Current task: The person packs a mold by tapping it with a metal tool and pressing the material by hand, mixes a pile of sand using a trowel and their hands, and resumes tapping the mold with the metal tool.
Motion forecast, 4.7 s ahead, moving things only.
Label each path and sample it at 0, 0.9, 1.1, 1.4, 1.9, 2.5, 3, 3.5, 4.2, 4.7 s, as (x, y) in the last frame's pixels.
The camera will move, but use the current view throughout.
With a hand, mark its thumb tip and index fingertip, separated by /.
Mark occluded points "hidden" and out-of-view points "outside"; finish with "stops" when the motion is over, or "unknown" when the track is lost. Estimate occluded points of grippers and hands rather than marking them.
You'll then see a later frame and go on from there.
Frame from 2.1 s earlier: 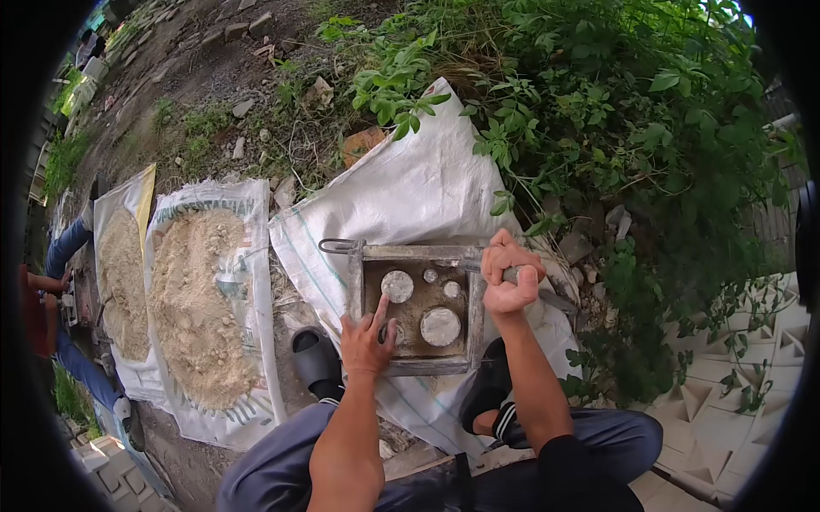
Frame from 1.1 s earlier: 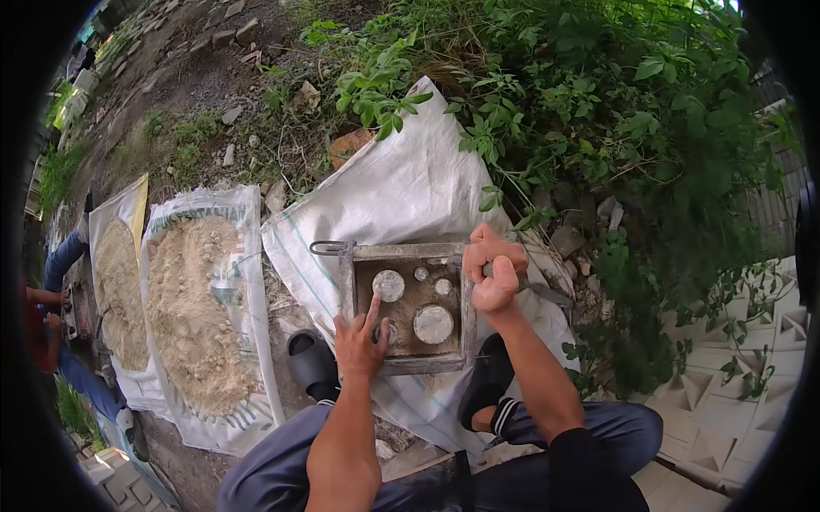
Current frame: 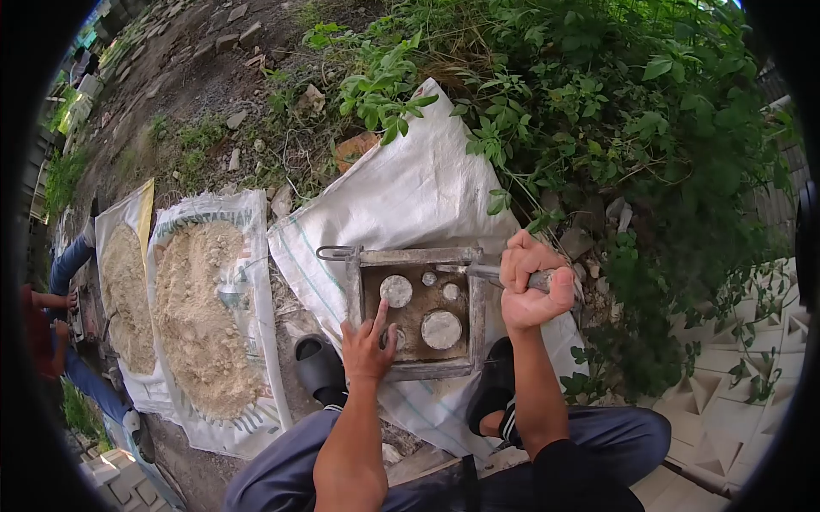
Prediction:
metal tamping rod with flat head: (492, 273) (494, 264) (488, 263) (484, 270) (479, 271) (469, 273) (474, 275) (474, 270) (500, 275) (486, 266)
right hand: (559, 266)/(528, 286) (542, 235)/(517, 269) (546, 233)/(522, 267) (533, 234)/(511, 271) (534, 259)/(511, 282) (491, 274)/(491, 287) (515, 280)/(504, 296) (525, 267)/(511, 286) (545, 264)/(525, 285) (535, 241)/(518, 269)

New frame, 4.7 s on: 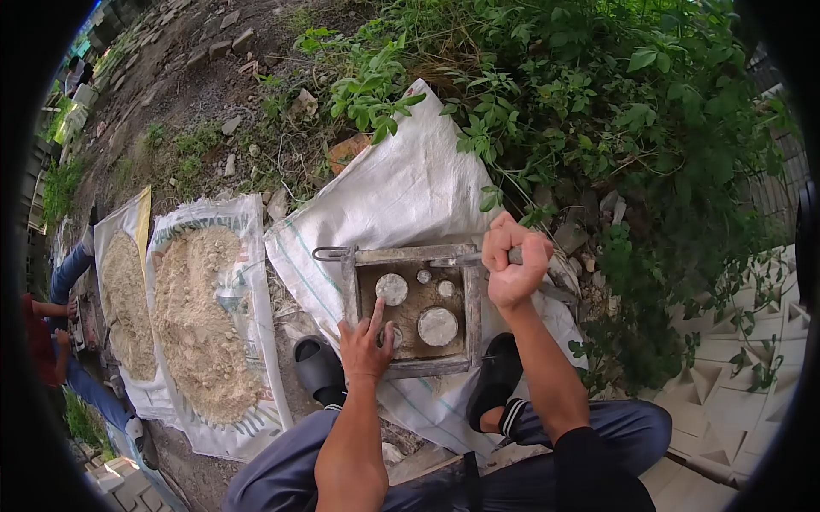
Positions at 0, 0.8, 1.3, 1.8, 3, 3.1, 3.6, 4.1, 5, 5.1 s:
metal tamping rod with flat head: (475, 259) (457, 262) (477, 264) (480, 260) (481, 262) (492, 265) (478, 261) (460, 260) (464, 259) (479, 261)
right hand: (522, 232)/(508, 261) (484, 257)/(484, 275) (523, 246)/(508, 271) (523, 248)/(510, 271) (532, 245)/(514, 272) (553, 257)/(526, 283) (527, 248)/(511, 276) (491, 249)/(485, 274) (492, 249)/(488, 271) (527, 250)/(510, 275)

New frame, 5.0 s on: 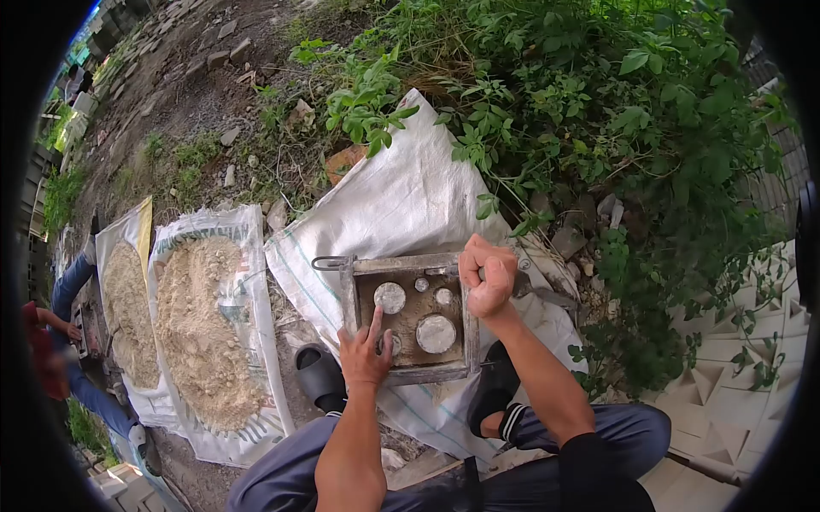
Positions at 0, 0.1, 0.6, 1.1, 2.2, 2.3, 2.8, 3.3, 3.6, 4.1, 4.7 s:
metal tamping rod with flat head: (457, 269) (472, 271) (462, 276) (475, 287) (456, 277) (444, 278) (446, 276) (464, 272) (460, 269) (492, 259) (655, 369)
left hand: (387, 332)/(381, 305) (388, 332)/(380, 306) (387, 334)/(379, 306) (386, 334)/(381, 307) (386, 334)/(379, 307) (387, 333)/(382, 307) (386, 334)/(380, 307) (385, 335)/(379, 307) (388, 333)/(382, 306) (387, 335)/(380, 308) (431, 303)/(438, 283)
right hand: (485, 259)/(482, 280) (517, 260)/(503, 284) (503, 267)/(493, 287) (546, 334)/(518, 332) (485, 277)/(479, 293) (469, 301)/(472, 305) (482, 274)/(477, 292) (499, 246)/(491, 275) (496, 251)/(491, 276) (556, 211)/(537, 255) (736, 284)/(699, 331)

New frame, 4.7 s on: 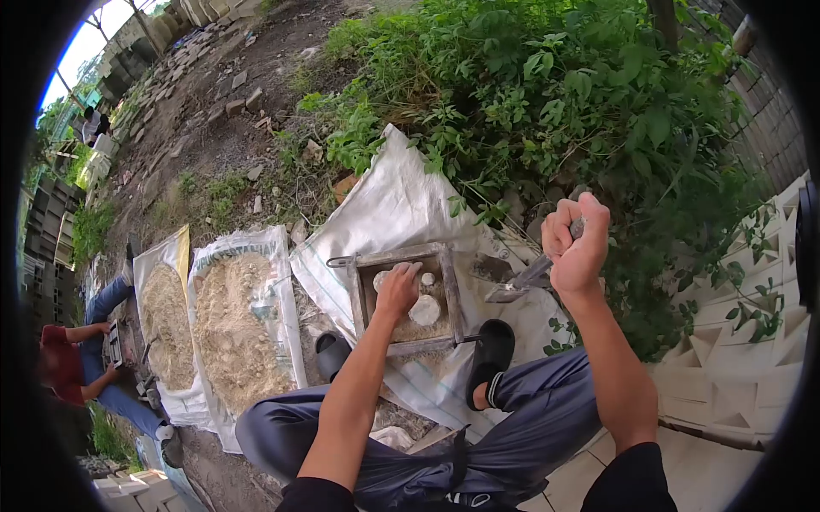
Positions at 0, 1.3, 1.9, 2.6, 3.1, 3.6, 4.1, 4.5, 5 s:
metal tamping rod with flat head: (534, 271) (543, 257) (541, 265) (534, 265) (529, 264) (506, 262) (484, 261) (466, 260) (394, 229)
left hand: (413, 280)/(417, 264) (433, 268)/(423, 274) (439, 276)/(427, 270) (400, 268)/(387, 277) (425, 259)/(413, 268) (408, 275)/(396, 268) (418, 275)/(398, 264) (386, 309)/(369, 286) (392, 312)/(374, 285)
right hand: (593, 193)/(577, 241) (559, 199)/(558, 240) (541, 203)/(546, 235) (524, 203)/(526, 231) (519, 197)/(524, 228) (517, 196)/(524, 226) (508, 199)/(515, 224) (478, 199)/(480, 237) (410, 195)/(418, 225)

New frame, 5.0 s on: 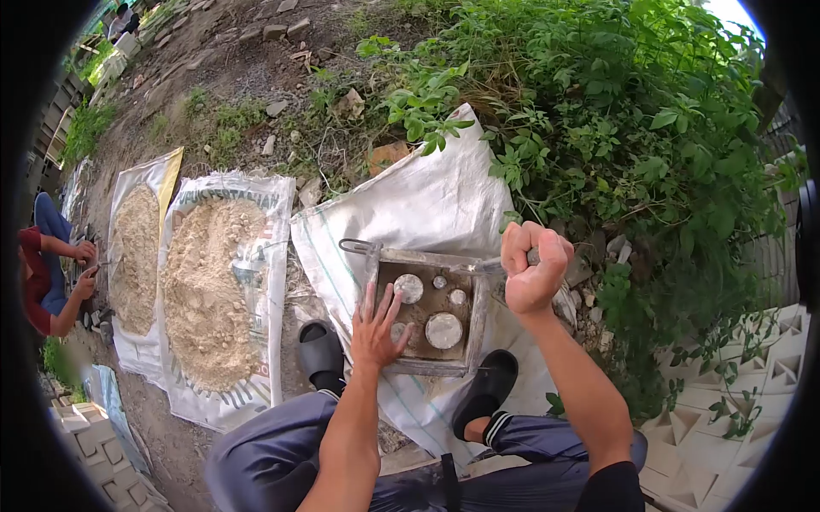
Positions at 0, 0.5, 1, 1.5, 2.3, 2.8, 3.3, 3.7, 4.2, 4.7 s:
metal tamping rod with flat head: (496, 264) (445, 261) (449, 265) (429, 256) (394, 252) (362, 254) (428, 261) (457, 263) (475, 268) (490, 268)
right hand: (541, 231)/(525, 268) (477, 258)/(469, 278) (491, 265)/(477, 286) (470, 238)/(462, 268) (425, 235)/(426, 263) (375, 252)/(390, 272) (461, 246)/(459, 271) (490, 256)/(485, 280) (505, 276)/(496, 288) (535, 271)/(513, 288)

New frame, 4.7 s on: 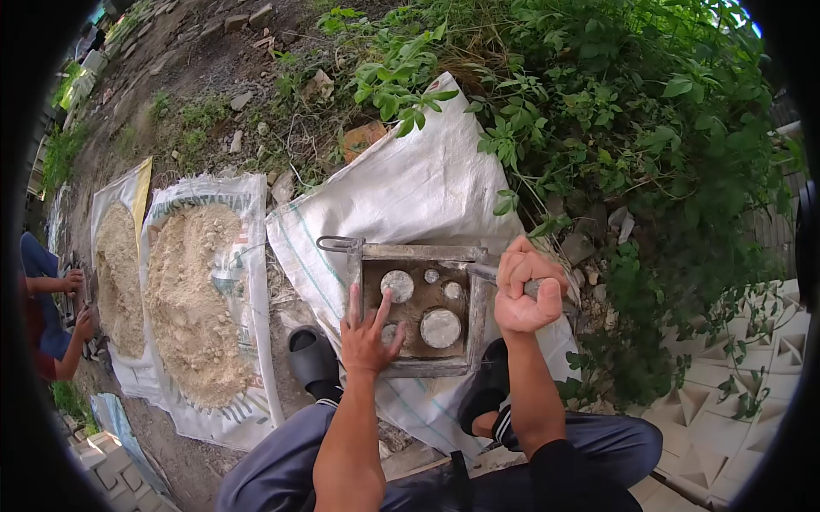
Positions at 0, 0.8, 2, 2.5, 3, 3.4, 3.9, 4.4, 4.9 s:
right hand: (548, 278)/(519, 294) (548, 280)/(523, 294) (542, 275)/(518, 291) (528, 278)/(499, 287) (564, 296)/(528, 305) (517, 270)/(502, 283) (556, 279)/(526, 298) (527, 262)/(510, 280) (557, 269)/(525, 293)

